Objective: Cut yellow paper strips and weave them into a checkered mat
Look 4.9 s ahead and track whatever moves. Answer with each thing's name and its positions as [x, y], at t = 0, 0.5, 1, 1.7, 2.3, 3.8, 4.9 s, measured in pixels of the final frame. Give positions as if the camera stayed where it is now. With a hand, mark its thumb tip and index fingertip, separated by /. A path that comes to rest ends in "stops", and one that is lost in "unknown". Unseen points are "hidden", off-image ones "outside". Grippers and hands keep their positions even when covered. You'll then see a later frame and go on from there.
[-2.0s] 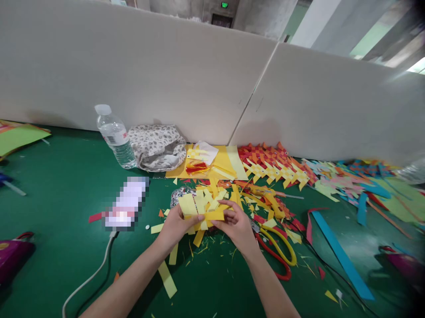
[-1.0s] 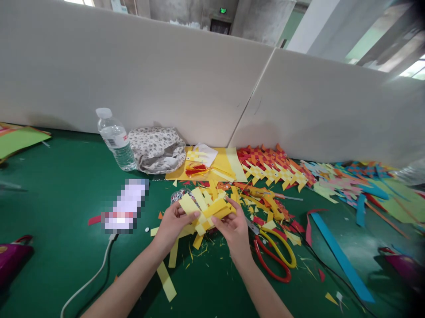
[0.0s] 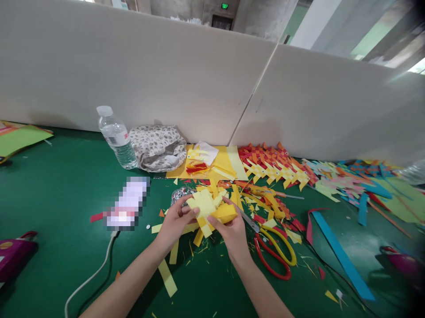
woven yellow paper mat: [209, 209] [208, 208] [209, 210] [210, 210] [209, 212] [213, 217] [212, 219]
left hand: [200, 208]/[196, 197] [200, 209]/[193, 199] [199, 207]/[193, 198] [206, 227]/[205, 217] [207, 224]/[208, 212] [211, 224]/[207, 221] [211, 226]/[210, 222]
right hand: [212, 215]/[225, 195] [210, 217]/[224, 196] [211, 217]/[222, 197] [216, 216]/[225, 197] [214, 222]/[214, 212] [212, 219]/[220, 204] [215, 218]/[223, 200]

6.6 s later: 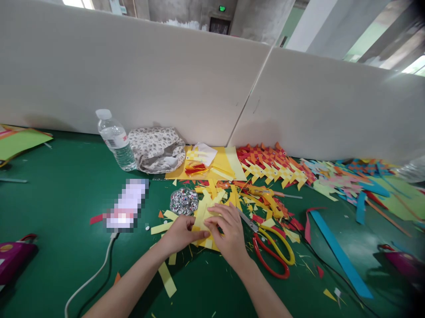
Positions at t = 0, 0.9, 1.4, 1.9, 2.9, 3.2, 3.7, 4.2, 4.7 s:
woven yellow paper mat: [203, 221] [207, 218] [204, 213] stops
right hand: [211, 220]/[207, 223] [214, 217]/[220, 201] stops

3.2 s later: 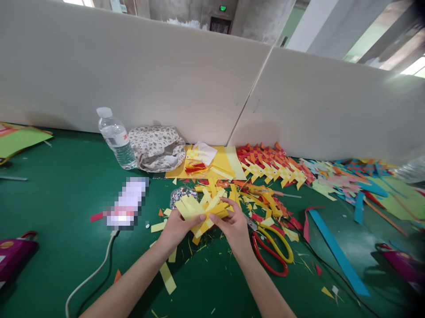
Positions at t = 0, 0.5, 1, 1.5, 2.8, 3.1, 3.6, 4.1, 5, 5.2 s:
woven yellow paper mat: [201, 212] [201, 210] [201, 209] [201, 212] [206, 207] [204, 208] [175, 189] [177, 190] [204, 213] [206, 218]
golden yellow paper strip: [197, 239] [197, 239] [197, 239] [197, 239] [197, 239] [197, 239] [197, 239] [201, 230] [239, 204] [242, 207]
left hand: [205, 216]/[204, 207] [210, 224]/[207, 208] [208, 222]/[205, 207] [202, 212]/[200, 198] [206, 215]/[203, 202] [204, 215]/[201, 203] [180, 194]/[177, 185] [182, 196]/[179, 185] [204, 220]/[202, 206] [207, 227]/[205, 212]
right hand: [211, 214]/[221, 199] [210, 215]/[219, 202] [209, 216]/[219, 202] [210, 216]/[221, 202] [216, 211]/[228, 200] [206, 217]/[218, 205] [202, 237]/[198, 227] [208, 224]/[209, 227] [236, 204]/[246, 193] [233, 205]/[239, 195]

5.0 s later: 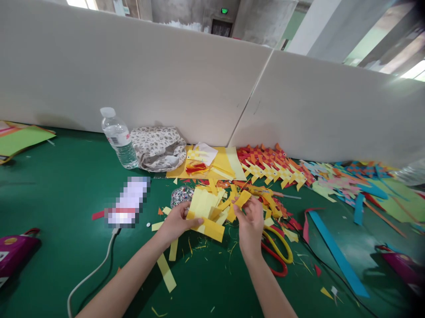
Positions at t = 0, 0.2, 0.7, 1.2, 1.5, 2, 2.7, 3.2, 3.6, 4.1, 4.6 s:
woven yellow paper mat: [205, 213] [206, 217] [208, 221] [201, 213] [201, 213] [206, 217] [208, 231] stops
golden yellow paper strip: [240, 203] [242, 207] [227, 207] [210, 219] [213, 217] [222, 210] [223, 208] [220, 205] [226, 201] [215, 213] [209, 215]
left hand: [205, 220]/[202, 206] [208, 226]/[206, 211] [211, 231]/[209, 216] [205, 222]/[203, 211] [207, 220]/[206, 208] [207, 221]/[207, 208] [209, 239]/[209, 210] [206, 235]/[206, 207] [207, 235]/[206, 207] [204, 236]/[207, 208] [200, 236]/[206, 203]
right hand: [236, 204]/[247, 194] [233, 205]/[239, 196] [221, 214]/[224, 206] [210, 233]/[209, 214] [212, 230]/[210, 211] [219, 221]/[218, 207] [216, 220]/[221, 203] [217, 218]/[221, 199] [221, 216]/[231, 195] [216, 225]/[218, 207] [207, 235]/[211, 210]

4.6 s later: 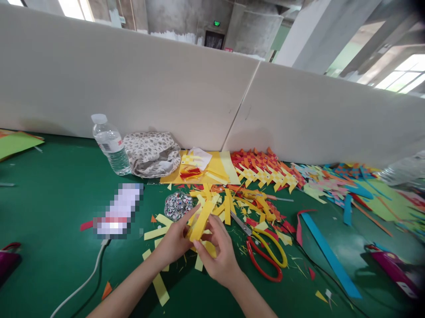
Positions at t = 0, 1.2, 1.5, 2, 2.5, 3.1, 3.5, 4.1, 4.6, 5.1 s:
golden yellow paper strip: [201, 221] [206, 214] [204, 215] [200, 217] [199, 218] [197, 218] [224, 224] [227, 209] [212, 213] [197, 217]
left hand: [194, 243]/[199, 208] [204, 242]/[203, 207] [202, 245]/[204, 207] [202, 246]/[207, 212] [205, 251]/[206, 221] [207, 247]/[205, 218] [204, 244]/[199, 212] [206, 261]/[204, 250] [207, 258]/[202, 247] [205, 245]/[202, 240]
right hand: [200, 241]/[204, 216] [206, 229]/[211, 207] [204, 232]/[209, 208] [204, 235]/[206, 211] [205, 232]/[204, 210] [199, 245]/[204, 216] [230, 225]/[222, 210] [227, 207]/[229, 212] [206, 223]/[206, 230] [202, 232]/[200, 220]

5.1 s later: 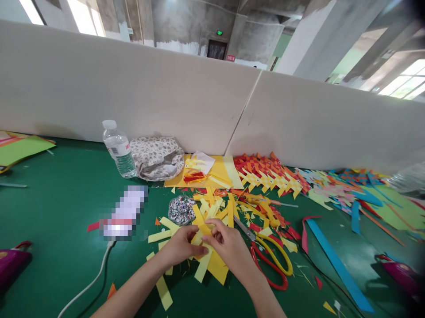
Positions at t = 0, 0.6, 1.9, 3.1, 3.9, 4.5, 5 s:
woven yellow paper mat: [208, 242] [207, 228] [209, 227] [207, 224] [203, 220] [206, 223] [208, 223]
left hand: [209, 249]/[206, 244] [211, 246]/[210, 236] [207, 228]/[209, 234] [204, 221]/[207, 222] [196, 214]/[201, 217] [200, 218]/[205, 221] [204, 222]/[208, 224]
right hand: [205, 235]/[204, 223] [209, 231]/[203, 229] [212, 227]/[208, 228] [215, 226]/[219, 218] [210, 233]/[222, 204] [211, 229]/[221, 206] [213, 225]/[223, 206]

